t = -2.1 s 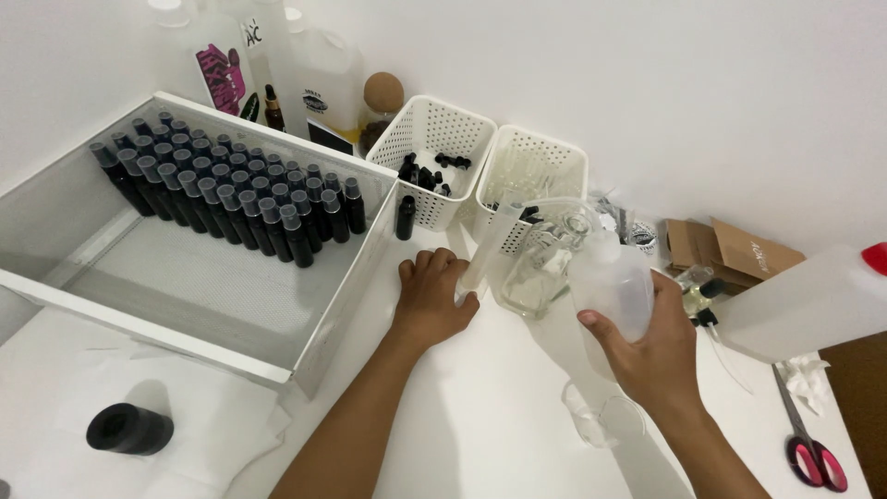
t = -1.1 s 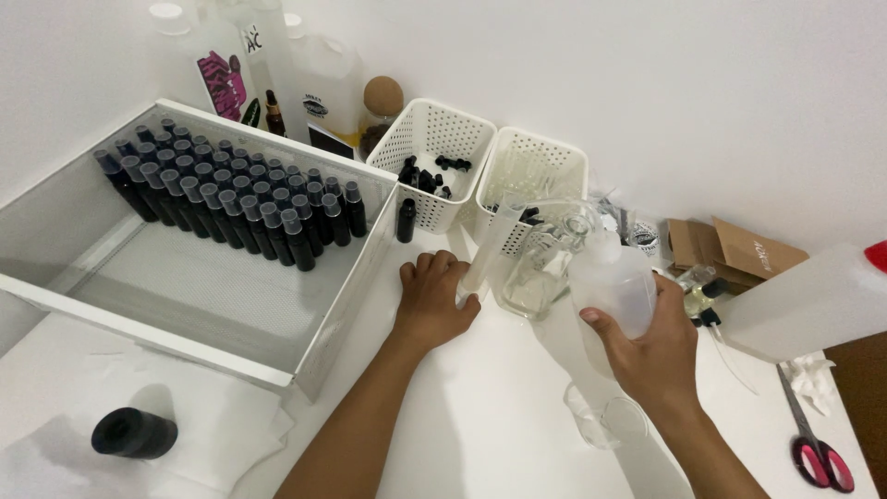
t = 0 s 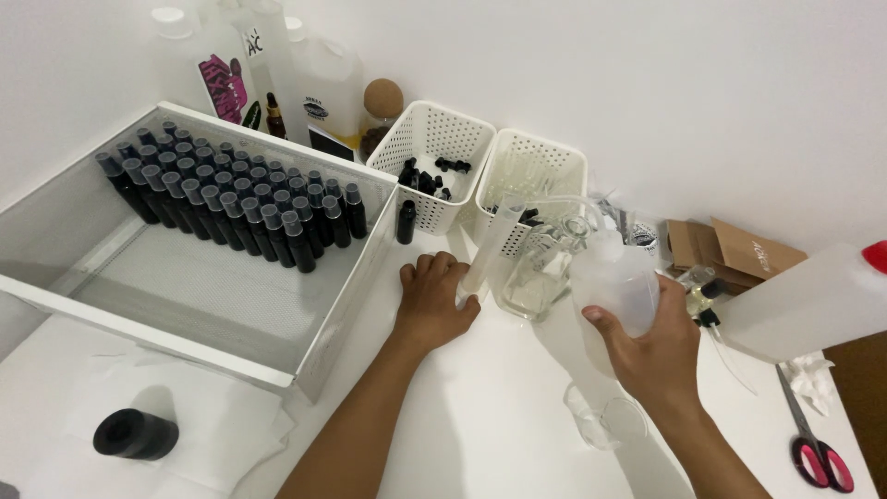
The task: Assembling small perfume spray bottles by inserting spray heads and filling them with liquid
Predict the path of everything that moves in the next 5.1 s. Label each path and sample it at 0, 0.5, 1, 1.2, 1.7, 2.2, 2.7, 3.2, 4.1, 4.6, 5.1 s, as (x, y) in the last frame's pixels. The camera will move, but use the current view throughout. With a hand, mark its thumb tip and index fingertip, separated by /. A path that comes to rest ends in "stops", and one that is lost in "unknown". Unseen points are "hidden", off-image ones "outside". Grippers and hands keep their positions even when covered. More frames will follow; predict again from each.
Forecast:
translucent plastic squeeze wash bottle: (614, 294) (634, 305) (644, 307) (629, 311) (594, 311) (585, 310) (590, 308) (590, 306) (591, 306) (592, 307) (654, 300)
right hand: (587, 309)/(649, 283) (651, 314)/(657, 272) (635, 320)/(652, 267) (605, 326)/(627, 282) (566, 333)/(611, 286) (558, 329)/(601, 302) (563, 326)/(602, 298) (564, 324)/(605, 293) (564, 324)/(605, 292) (564, 325)/(604, 293) (628, 308)/(673, 266)

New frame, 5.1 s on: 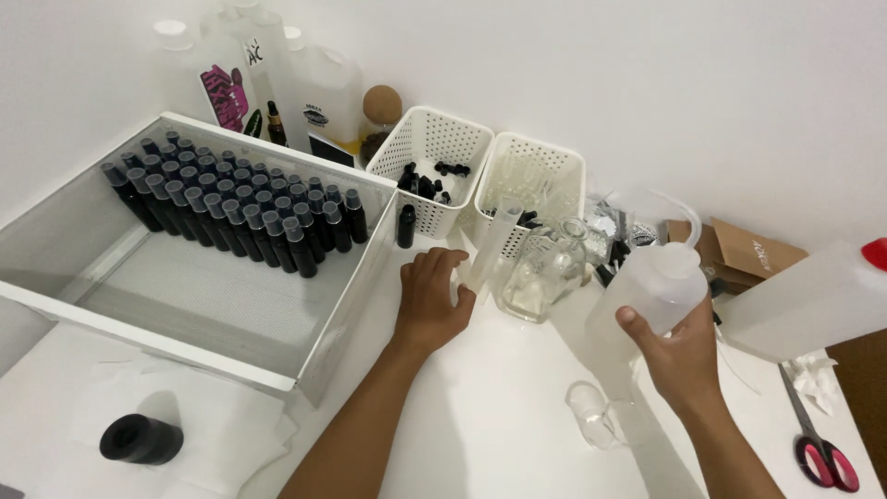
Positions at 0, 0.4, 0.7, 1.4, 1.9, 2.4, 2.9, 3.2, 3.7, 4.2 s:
translucent plastic squeeze wash bottle: (647, 299) (629, 293) (616, 293) stops
translucent plastic graduated cylinder: (489, 251) (489, 251) (489, 251) (489, 251) (500, 237) (602, 232) (585, 203) (574, 192) (560, 179) (558, 177)
small clear glass beaker: (601, 414) (601, 414) (601, 414) (514, 279) (427, 178) (464, 191) (487, 197) (492, 201) stops
left hand: (461, 290)/(465, 261) (450, 275)/(457, 255) (454, 276)/(460, 262) (506, 291)/(486, 237) (450, 178)/(415, 139) (484, 202)/(452, 162) (501, 211)/(477, 168) (507, 219)/(482, 176) stops
right hand: (625, 308)/(670, 266) (598, 308)/(652, 275) (644, 408)/(638, 347) (533, 292)/(558, 212) (491, 229)/(512, 213) (636, 164)/(605, 131) (571, 170)/(568, 157) (563, 168)/(565, 157) (552, 169)/(552, 163) (551, 171)/(550, 166)

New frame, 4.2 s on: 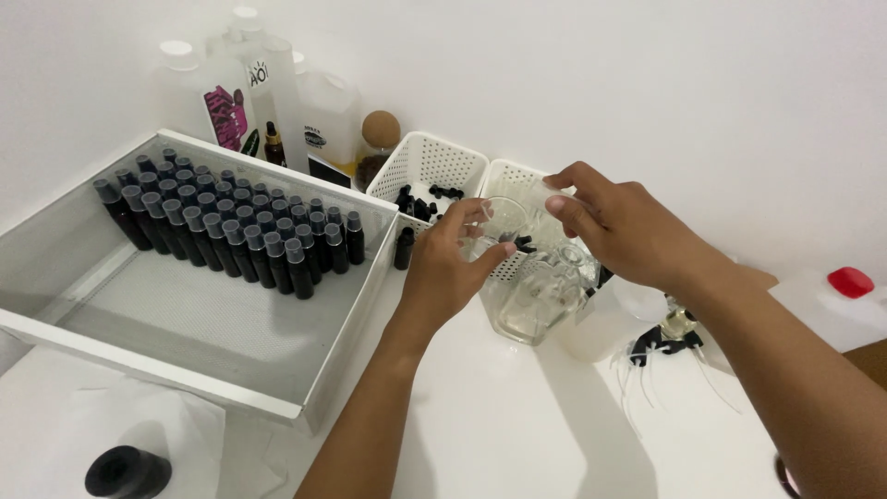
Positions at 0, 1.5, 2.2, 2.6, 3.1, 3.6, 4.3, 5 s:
translucent plastic graduated cylinder: (557, 205) (558, 196) (557, 195) (556, 195) (555, 195) (548, 193) (542, 192) (527, 199)
right hand: (557, 200)/(553, 195) (558, 194)/(556, 191) (556, 195)/(556, 193) (555, 193)/(555, 191) (554, 194)/(554, 193) (548, 196)/(548, 194) (545, 196)/(544, 192) (532, 203)/(528, 194)

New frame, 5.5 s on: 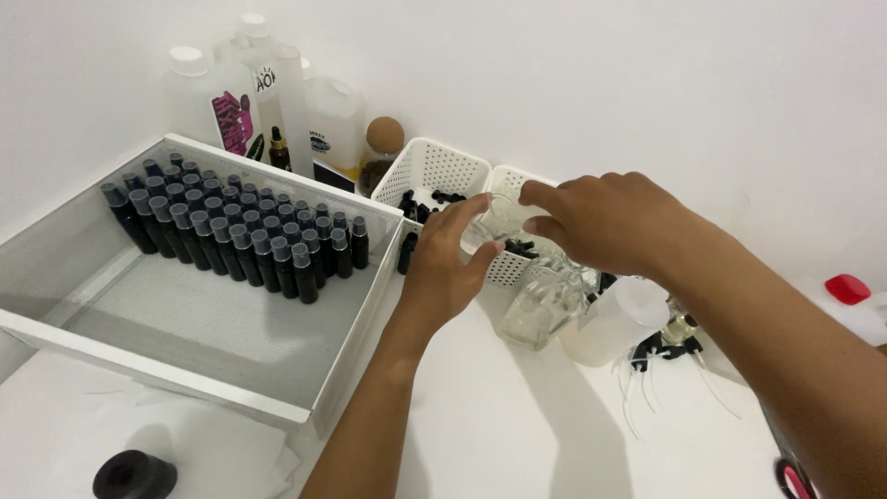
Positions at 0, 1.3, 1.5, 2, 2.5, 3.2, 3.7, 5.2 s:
translucent plastic graduated cylinder: (532, 212) (586, 376) stops
small clear glass beaker: (491, 225) (491, 218) (493, 217) (515, 221) (567, 206) (603, 203) (597, 203) (580, 200)
small uncapped black perfume bottle: (406, 252) (406, 252) (406, 252) (406, 252) hidden hidden (459, 255) (466, 217)
left hand: (500, 244)/(490, 197) (509, 237)/(485, 204) (511, 238)/(482, 201) (527, 239)/(501, 202) (470, 256)/(457, 219) (418, 271)/(422, 255) (458, 247)/(443, 226) (466, 206)/(457, 196)
right hand: (544, 225)/(527, 197) (636, 267)/(629, 293) (632, 196)/(636, 279) (511, 238)/(526, 199) (546, 221)/(567, 190) (584, 211)/(605, 182) (585, 216)/(605, 183) (575, 217)/(585, 179)

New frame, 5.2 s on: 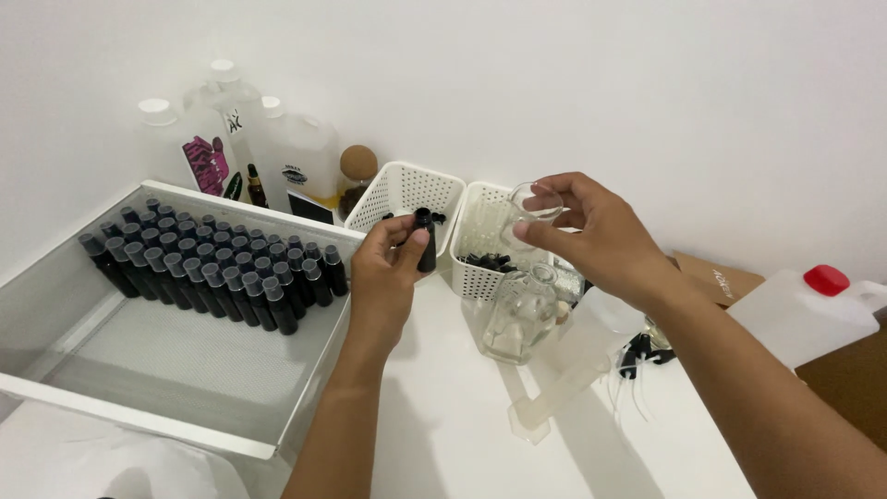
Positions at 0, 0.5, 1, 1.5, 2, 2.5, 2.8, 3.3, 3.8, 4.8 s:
small clear glass beaker: (531, 215) (529, 221) (531, 220) (519, 224) (519, 193) (499, 201) (499, 204) (493, 203) stops
small uncapped black perfume bottle: (424, 240) (424, 235) (422, 234) (439, 236) (465, 240) (466, 240) (469, 243) (466, 244) stops
left hand: (424, 229)/(418, 219) (424, 231)/(416, 215) (422, 237)/(414, 215) (439, 241)/(431, 212) (461, 248)/(461, 215) (461, 250)/(465, 218) (464, 252)/(465, 221) stops
right hand: (525, 233)/(536, 194) (521, 238)/(532, 197) (524, 235)/(537, 194) (511, 251)/(517, 197) (515, 217)/(527, 165) (503, 223)/(505, 169) (507, 221)/(504, 170) (503, 220)/(496, 167) (502, 220)/(490, 167) (500, 222)/(484, 171)

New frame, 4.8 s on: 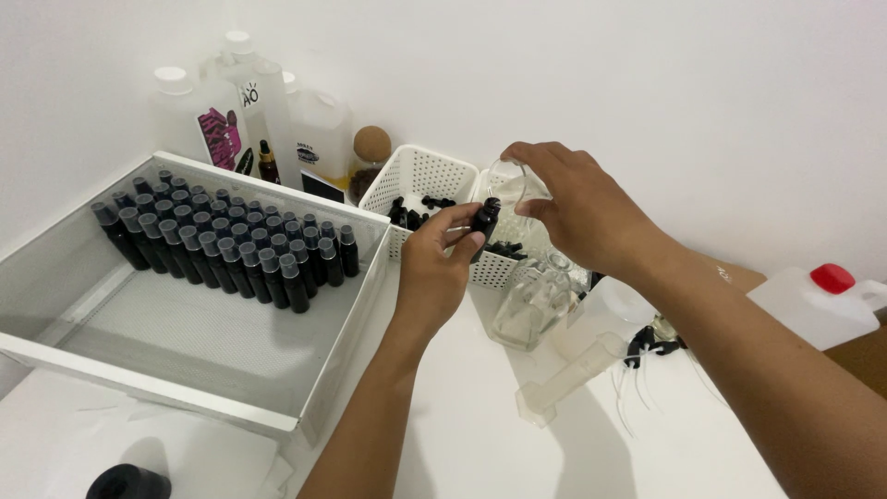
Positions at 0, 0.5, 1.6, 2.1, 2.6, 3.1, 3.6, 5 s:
small clear glass beaker: (511, 184) (511, 184) (501, 179) (493, 178) (487, 184) (527, 155) (689, 455) (611, 463)
small uncapped black perfume bottle: (482, 226) (483, 227) (476, 224) (472, 223) (469, 225) (467, 228) (463, 223) (453, 219)
left hand: (478, 234)/(479, 206) (478, 235)/(479, 206) (470, 231)/(470, 204) (465, 230)/(467, 200) (462, 230)/(466, 203) (462, 238)/(467, 208) (461, 233)/(452, 202) (454, 227)/(441, 198)
right hand: (524, 206)/(510, 155) (524, 206)/(507, 154) (513, 199)/(490, 151) (507, 198)/(478, 151) (504, 199)/(469, 163) (537, 164)/(533, 125) (673, 463)/(704, 423) (678, 354)/(694, 364)

